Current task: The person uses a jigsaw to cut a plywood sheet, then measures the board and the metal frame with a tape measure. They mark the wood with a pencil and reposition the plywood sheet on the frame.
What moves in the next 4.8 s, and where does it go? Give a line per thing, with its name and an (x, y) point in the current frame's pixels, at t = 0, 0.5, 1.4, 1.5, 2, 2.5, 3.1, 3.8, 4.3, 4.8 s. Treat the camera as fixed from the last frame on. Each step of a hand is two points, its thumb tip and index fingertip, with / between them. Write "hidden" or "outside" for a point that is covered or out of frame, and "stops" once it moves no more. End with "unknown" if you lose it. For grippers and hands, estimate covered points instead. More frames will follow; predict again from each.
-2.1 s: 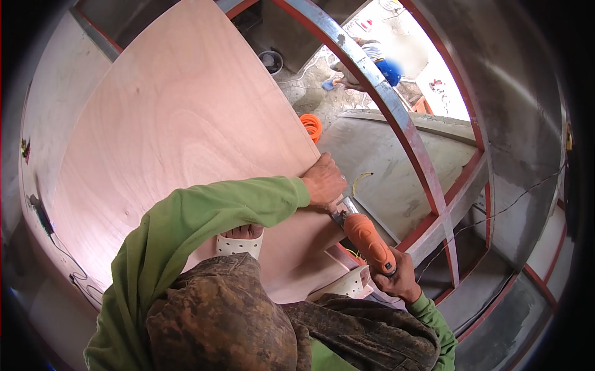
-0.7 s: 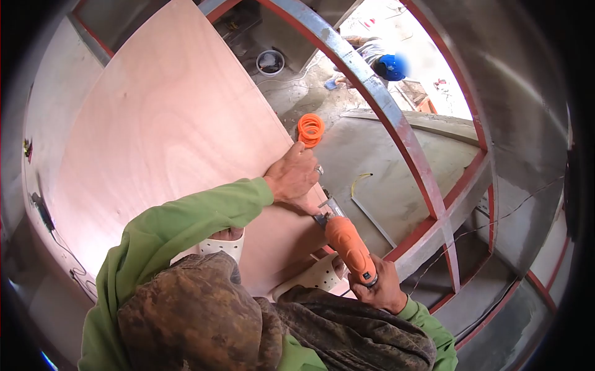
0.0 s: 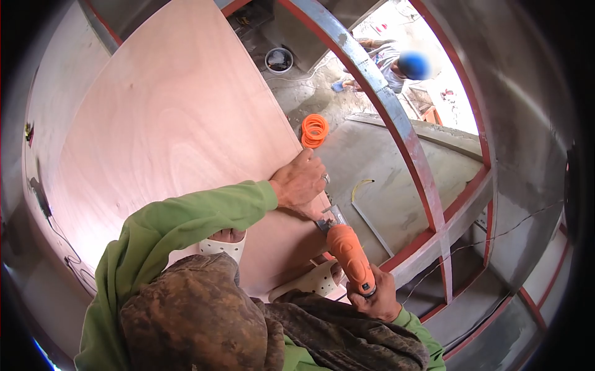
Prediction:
left hand: (320, 219)/(308, 184) (322, 218)/(308, 183) (318, 213)/(308, 185) (318, 213)/(310, 183) (318, 212)/(310, 184) (318, 210)/(308, 185) (317, 211)/(302, 166) (315, 211)/(302, 169) (313, 203)/(303, 168) (312, 204)/(302, 168)
right hand: (350, 289)/(358, 278) (347, 291)/(355, 277) (345, 290)/(354, 275) (345, 289)/(354, 275) (343, 289)/(353, 275) (343, 288)/(351, 276) (345, 288)/(351, 274) (341, 286)/(349, 273) stops

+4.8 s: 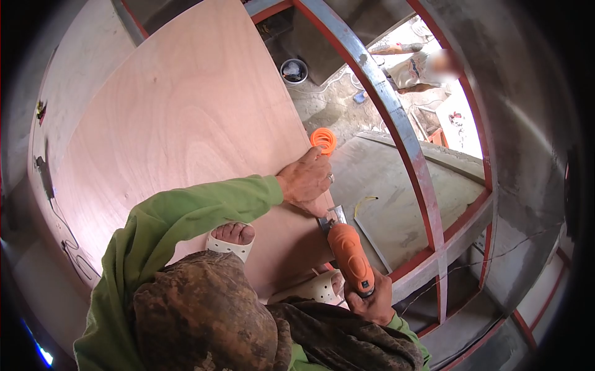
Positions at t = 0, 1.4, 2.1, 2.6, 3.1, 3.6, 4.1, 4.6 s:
orange jigsaw: (350, 253) (348, 250) (348, 248) (347, 245) stops
left hand: (322, 214)/(315, 179) (321, 191)/(312, 176) (321, 210)/(313, 177) (321, 209)/(312, 177) (320, 207)/(311, 178) (320, 204)/(310, 178) stops
right hand: (344, 290)/(351, 279) (343, 286)/(350, 277) (343, 285)/(350, 275) (344, 282)/(352, 273) (344, 280)/(352, 272) (346, 278)/(352, 269) (346, 278)/(350, 264) (343, 280)/(351, 261)

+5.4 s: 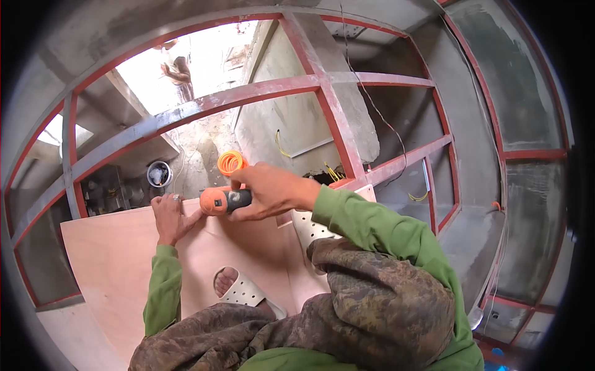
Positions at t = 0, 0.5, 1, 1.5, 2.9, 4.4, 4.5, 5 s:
orange jigsaw: (223, 200) (224, 202) (234, 200) (232, 200) (365, 131) stops
loose plywood sheet: (135, 278) (135, 278) (135, 278) (135, 278) (135, 278) (189, 360) (191, 360) (186, 351)
left hand: (204, 210)/(184, 202) (202, 211)/(183, 205) (203, 213)/(183, 199) (225, 264)/(188, 253) (290, 321)/(281, 316) (253, 318)/(243, 325) (252, 292)/(238, 293) (259, 260)/(244, 261)
right hand: (237, 216)/(245, 189) (251, 216)/(241, 193) (277, 213)/(257, 188) (257, 216)/(252, 203) (349, 147)/(361, 128) (244, 258)/(236, 242) (252, 246)/(248, 233) (249, 186)/(253, 176)

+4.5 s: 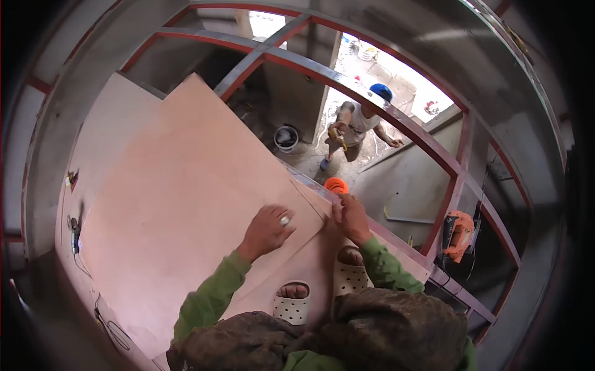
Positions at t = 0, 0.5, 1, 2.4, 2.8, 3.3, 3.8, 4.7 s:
loose plywood sheet: (181, 204) (195, 191) (147, 210) (156, 213) stops
tape measure with yellow strap: (337, 132) (337, 132) (337, 132) (342, 248) (346, 239) (357, 241) (439, 247) (445, 273)
left hand: (296, 226)/(287, 215) (327, 217)/(317, 206) (262, 244)/(251, 236) (326, 246)/(326, 253) (332, 259)/(334, 248) (309, 235)/(310, 230) (234, 138)/(235, 138) (224, 138)/(225, 135)
right hand: (333, 204)/(340, 196) (366, 179)/(372, 180) (367, 169)/(390, 158) (333, 249)/(333, 242) (346, 240)/(353, 222) (351, 258)/(354, 237) (434, 262)/(433, 248) (435, 279)/(438, 273)

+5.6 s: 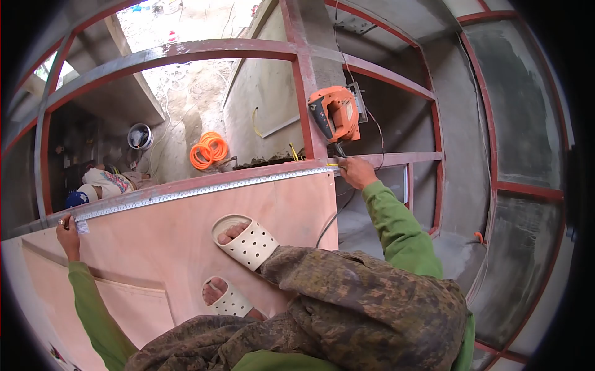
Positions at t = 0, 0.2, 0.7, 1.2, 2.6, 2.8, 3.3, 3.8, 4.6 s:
tape measure with yellow strap: (345, 168) (344, 168) (344, 166) (344, 165) (262, 243) (235, 247) (180, 258) (112, 258) (87, 237)
right hand: (341, 170)/(340, 165) (341, 170)/(340, 165) (338, 172)/(340, 166) (340, 172)/(340, 166) (260, 251)/(251, 229) (233, 256)/(222, 242) (173, 276)/(162, 254) (206, 258)/(202, 242) (206, 255)/(208, 247)

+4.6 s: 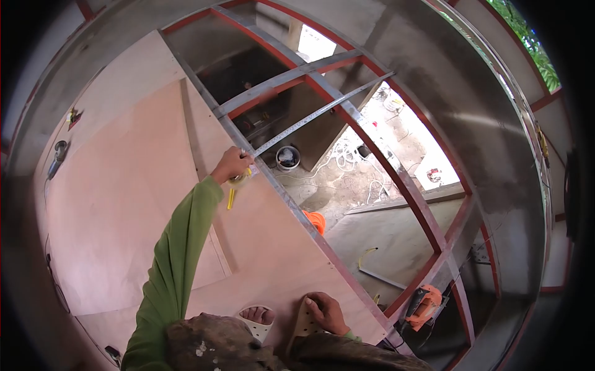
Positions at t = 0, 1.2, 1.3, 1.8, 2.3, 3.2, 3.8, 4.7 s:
tape measure with yellow strap: (239, 176) (237, 178) (239, 177) (220, 192) (225, 193) (224, 193) (224, 193) (315, 301)
left hand: (251, 160)/(249, 164) (252, 161)/(250, 166) (251, 160)/(249, 166) (230, 171)/(225, 177) (230, 169)/(225, 175) (228, 169)/(219, 172) (229, 170)/(222, 174) (319, 288)/(318, 294)
right hand: (306, 302)/(307, 298) (288, 150)/(285, 158) (274, 140)/(271, 149) (267, 134)/(263, 144) (267, 136)/(266, 144) (266, 141)/(265, 149) (265, 140)/(263, 147) (320, 301)/(323, 286)

